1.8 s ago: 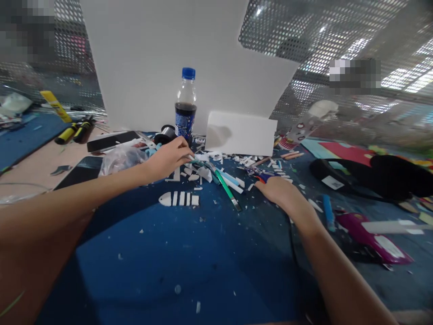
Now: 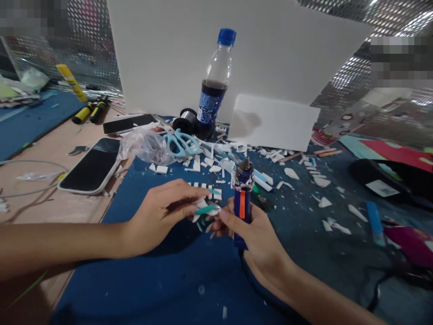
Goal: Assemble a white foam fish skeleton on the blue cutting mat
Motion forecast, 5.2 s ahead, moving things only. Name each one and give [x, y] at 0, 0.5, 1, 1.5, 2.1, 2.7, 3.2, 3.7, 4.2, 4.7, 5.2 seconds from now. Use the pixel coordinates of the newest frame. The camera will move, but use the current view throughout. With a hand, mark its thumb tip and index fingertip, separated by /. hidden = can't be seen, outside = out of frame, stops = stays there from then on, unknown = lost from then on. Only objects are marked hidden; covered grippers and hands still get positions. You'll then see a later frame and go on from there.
blue hot glue gun: [243, 200] [262, 183] [258, 194] [259, 195] [257, 194] [258, 194] [259, 195] [314, 155] [285, 174] [287, 182] [287, 182]
white foam fish tail piece: [205, 210] [188, 198] [187, 194] [186, 191] [187, 191] [187, 189] [187, 188] [185, 185] [188, 190] [199, 210] [227, 189]
left hand: [196, 202]/[209, 195] [191, 207]/[193, 190] [192, 205]/[188, 193] [192, 199]/[190, 187] [191, 198]/[188, 185] [191, 195]/[188, 185] [192, 195]/[186, 187] [189, 189]/[185, 182] [189, 199]/[191, 187] [202, 220]/[206, 201] [198, 208]/[195, 163]
right hand: [216, 205]/[227, 214] [235, 191]/[253, 200] [242, 198]/[250, 200] [243, 199]/[250, 190] [246, 199]/[248, 188] [246, 201]/[249, 202] [246, 200]/[249, 177] [284, 164]/[322, 161] [274, 169]/[307, 169] [207, 197]/[211, 222] [229, 180]/[238, 203]

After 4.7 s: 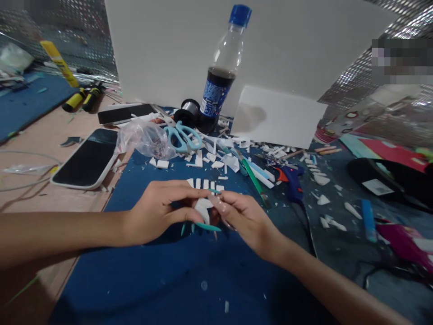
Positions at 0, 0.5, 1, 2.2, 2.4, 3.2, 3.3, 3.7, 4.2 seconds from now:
white foam fish tail piece: [204, 209] [232, 186] [240, 189] [216, 195] [213, 193] [211, 192] stops
segmented white foam fish body: [202, 184] [202, 184] [201, 189] [180, 192] [180, 191] [178, 189] [179, 190] [185, 192] [184, 190]
left hand: [210, 220]/[212, 199] [202, 206]/[200, 159] [192, 192]/[192, 162] [184, 206]/[191, 177] [183, 204]/[187, 176] [181, 201]/[189, 175] [182, 204]/[190, 176] [187, 205]/[195, 178] [188, 200]/[194, 175]
right hand: [213, 196]/[216, 220] [235, 177]/[243, 200] [240, 178]/[256, 200] [218, 181]/[228, 206] [214, 178]/[224, 202] [218, 207]/[221, 183] [218, 207]/[220, 183] [217, 205]/[219, 186] [217, 201]/[221, 188]

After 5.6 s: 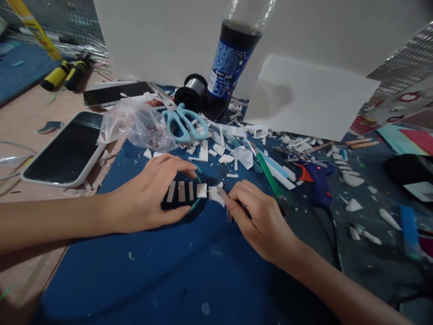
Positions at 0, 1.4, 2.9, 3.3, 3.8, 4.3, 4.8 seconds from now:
left hand: [188, 203]/[196, 175] [189, 202]/[198, 177] [189, 205]/[206, 192] [189, 206]/[205, 192] [189, 204]/[196, 175] [185, 210]/[192, 209] [190, 202]/[191, 187]
right hand: [223, 194]/[232, 217] [225, 190]/[241, 211] [205, 225]/[218, 176] [204, 227]/[217, 178] [210, 221]/[229, 171] [219, 212]/[222, 172] [220, 211]/[230, 170]

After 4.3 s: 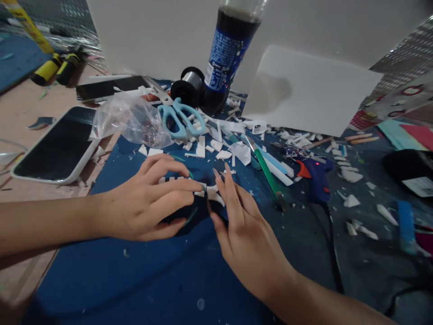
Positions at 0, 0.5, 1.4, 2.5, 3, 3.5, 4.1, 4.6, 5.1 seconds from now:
segmented white foam fish body: [179, 182] [184, 188] [183, 188] [181, 183] [181, 183] [191, 190] [183, 187] stops
left hand: [181, 207]/[188, 205] [186, 199]/[187, 183] [184, 197]/[185, 185] [182, 210]/[183, 214] [183, 210]/[185, 212] [181, 206]/[184, 203] [181, 205]/[179, 183] [171, 202]/[168, 179] [172, 204]/[171, 180]
right hand: [216, 209]/[218, 167] [216, 208]/[226, 166] [217, 204]/[223, 167] [209, 231]/[228, 180] [203, 231]/[226, 181] [203, 229]/[229, 178] [217, 206]/[226, 166] [208, 204]/[212, 163] [211, 205]/[214, 166]

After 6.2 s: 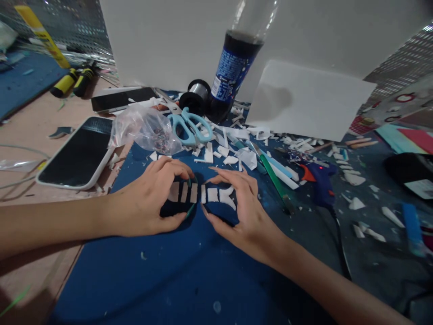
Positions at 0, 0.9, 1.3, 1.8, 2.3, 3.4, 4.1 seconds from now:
left hand: [184, 208]/[189, 181] [183, 207]/[187, 179] [184, 207]/[188, 179] [184, 207]/[188, 180] [181, 185]/[178, 144] [178, 207]/[182, 164] [173, 195]/[177, 165]
right hand: [211, 209]/[213, 171] [213, 214]/[215, 173] [213, 210]/[214, 172] [213, 211]/[214, 172] [221, 209]/[223, 174] [218, 212]/[222, 175] [215, 209]/[220, 175]

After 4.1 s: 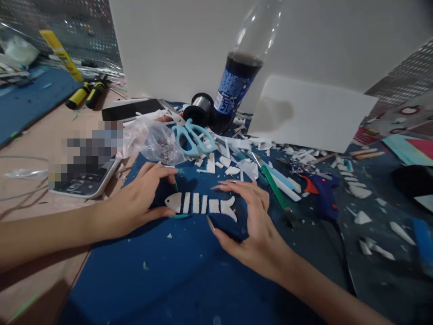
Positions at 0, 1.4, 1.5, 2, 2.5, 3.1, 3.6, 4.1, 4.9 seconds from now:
left hand: [175, 205]/[179, 176] [173, 204]/[177, 178] [174, 205]/[177, 179] [173, 206]/[177, 182] [171, 214]/[180, 180] stops
right hand: [216, 221]/[221, 188] [214, 222]/[218, 190] [215, 222]/[218, 190] [211, 223]/[218, 189] [193, 219]/[197, 187] [195, 217]/[196, 185] [195, 220]/[197, 187] stops

